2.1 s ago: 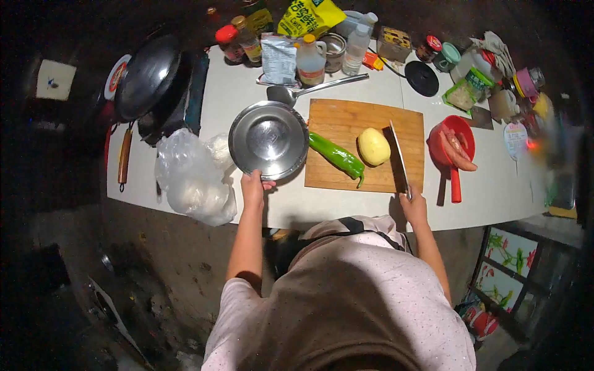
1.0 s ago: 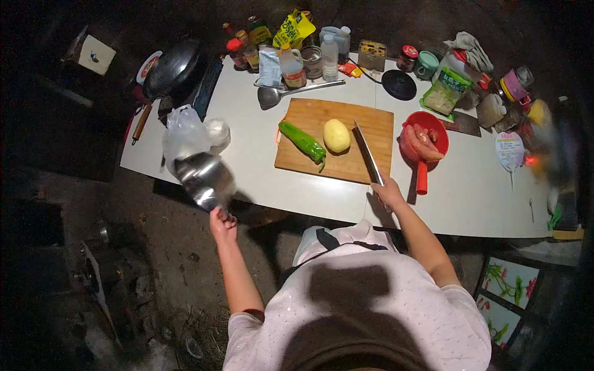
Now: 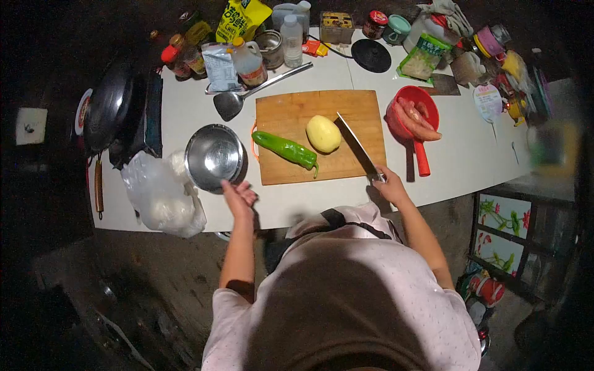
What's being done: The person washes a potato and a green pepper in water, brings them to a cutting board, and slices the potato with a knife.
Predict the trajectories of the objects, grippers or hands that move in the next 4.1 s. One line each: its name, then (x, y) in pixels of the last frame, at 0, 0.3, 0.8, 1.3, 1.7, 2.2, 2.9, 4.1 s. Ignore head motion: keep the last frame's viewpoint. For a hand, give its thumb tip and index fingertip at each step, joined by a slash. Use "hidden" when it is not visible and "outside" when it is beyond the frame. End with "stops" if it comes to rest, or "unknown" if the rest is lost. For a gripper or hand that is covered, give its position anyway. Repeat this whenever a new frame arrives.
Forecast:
green pepper: (286, 149) (289, 150) (288, 123) (291, 101) (286, 103) stops
peeled potato: (323, 134) (323, 134) (323, 134) (323, 134) (332, 135) (306, 133) (307, 145) (325, 141)
steel cleaver: (356, 146) (356, 148) (356, 147) (356, 143) (364, 137) (365, 137) (354, 129) (353, 129)
left hand: (221, 182)/(241, 184) (281, 154)/(286, 134) (276, 132)/(275, 112) (297, 111)/(292, 87) (342, 145)/(332, 121) (311, 132)/(303, 127) (316, 149)/(301, 138) (334, 150)/(316, 132)
right hand: (375, 184)/(376, 167) (372, 186)/(375, 169) (371, 186)/(374, 168) (374, 180)/(376, 165) (376, 177)/(375, 169) (369, 167)/(374, 154) (362, 161)/(361, 145) (365, 166)/(368, 147)

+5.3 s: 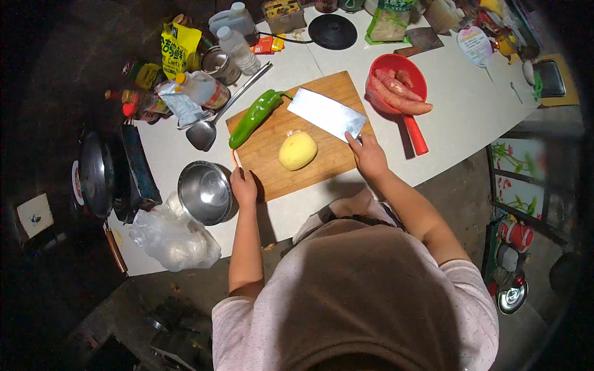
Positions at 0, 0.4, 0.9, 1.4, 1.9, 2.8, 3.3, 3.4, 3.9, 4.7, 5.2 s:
green pepper: (255, 117) (255, 117) (255, 117) (255, 117) (255, 117) (278, 131) (276, 137) (274, 138) (270, 142) stops
peeled potato: (298, 151) (298, 151) (298, 151) (298, 151) (326, 171) stops
steel cleaver: (327, 114) (328, 116) (331, 121) (347, 135) stops
wooden cutting board: (301, 136) (302, 135) (302, 135) (321, 151) stops
left hand: (246, 171)/(239, 168) (249, 173)/(250, 175) (260, 177)/(259, 175) (284, 201)/(287, 198) (332, 189)/(307, 173) (270, 158)/(265, 139) (274, 162)/(260, 142) (274, 160)/(260, 144) (339, 180)/(333, 162) unknown
right hand: (360, 149)/(348, 134) (362, 152)/(349, 137) (365, 156)/(352, 142) (382, 167)/(370, 155) (380, 158)/(370, 147) stops

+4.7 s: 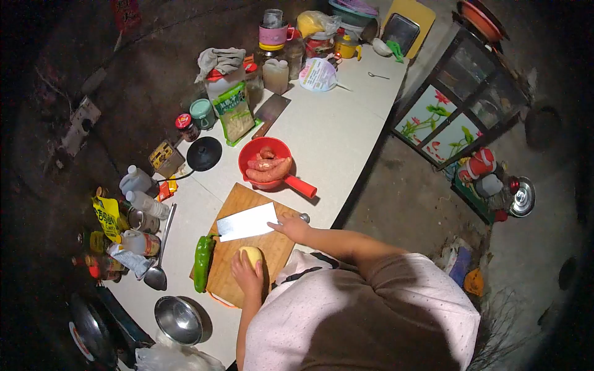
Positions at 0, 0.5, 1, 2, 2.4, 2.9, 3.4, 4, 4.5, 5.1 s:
steel cleaver: (248, 222) (248, 223) (248, 222) (248, 223) (249, 228) (256, 226) (253, 234) (254, 245) (251, 242) (247, 240)
right hand: (283, 229)/(269, 224) (284, 230)/(269, 224) (284, 229)/(269, 224) (283, 228)/(272, 222) (282, 236)/(268, 224) (282, 234)/(278, 224) (285, 237)/(282, 233) (292, 239)/(286, 234) (286, 236)/(285, 233) (284, 233)/(281, 232)

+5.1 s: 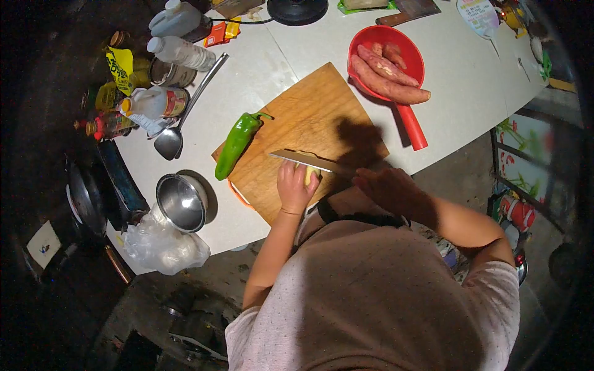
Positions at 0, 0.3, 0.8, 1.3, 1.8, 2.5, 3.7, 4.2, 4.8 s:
steel cleaver: (312, 162) (299, 157) (302, 162) (299, 159) (295, 154) (301, 161) (295, 157) (299, 164) (297, 162)
right hand: (366, 186)/(362, 178) (351, 181)/(347, 176) (355, 188)/(357, 183) (350, 186)/(349, 180) (338, 176)/(338, 170) (346, 187)/(354, 185) (339, 181)/(344, 179) (348, 190)/(354, 186) (345, 188)/(349, 184)

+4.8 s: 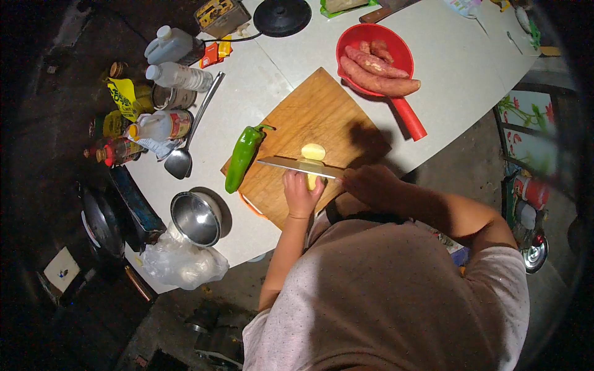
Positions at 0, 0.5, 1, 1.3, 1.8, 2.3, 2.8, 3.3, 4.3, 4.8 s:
right hand: (349, 186)/(353, 183) (337, 179)/(337, 172) (347, 191)/(359, 190) (341, 186)/(351, 184) (332, 178)/(335, 174) (349, 194)/(352, 188) (338, 188)/(347, 184) (324, 177)/(336, 177) (350, 197)/(359, 194) (338, 188)/(348, 187)

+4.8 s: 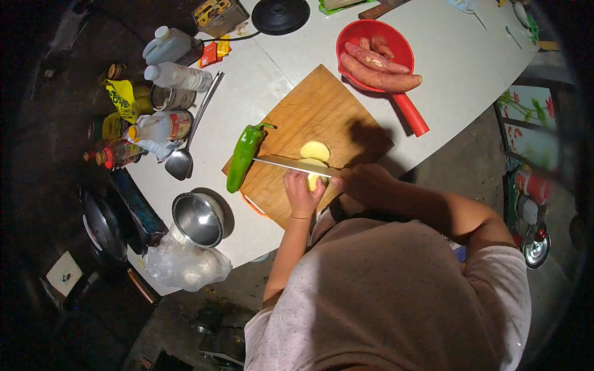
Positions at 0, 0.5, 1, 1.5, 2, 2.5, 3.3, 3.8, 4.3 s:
steel cleaver: (297, 166) (296, 167) (307, 175) (299, 170) (294, 162) (302, 177) (296, 171) (291, 166) (301, 178)
right hand: (342, 186)/(351, 185) (343, 186)/(341, 180) (357, 198)/(360, 193) (352, 193)/(350, 185) (336, 180)/(336, 173) (347, 197)/(359, 193) (336, 187)/(341, 183) (332, 185)/(338, 178) (347, 200)/(359, 198)

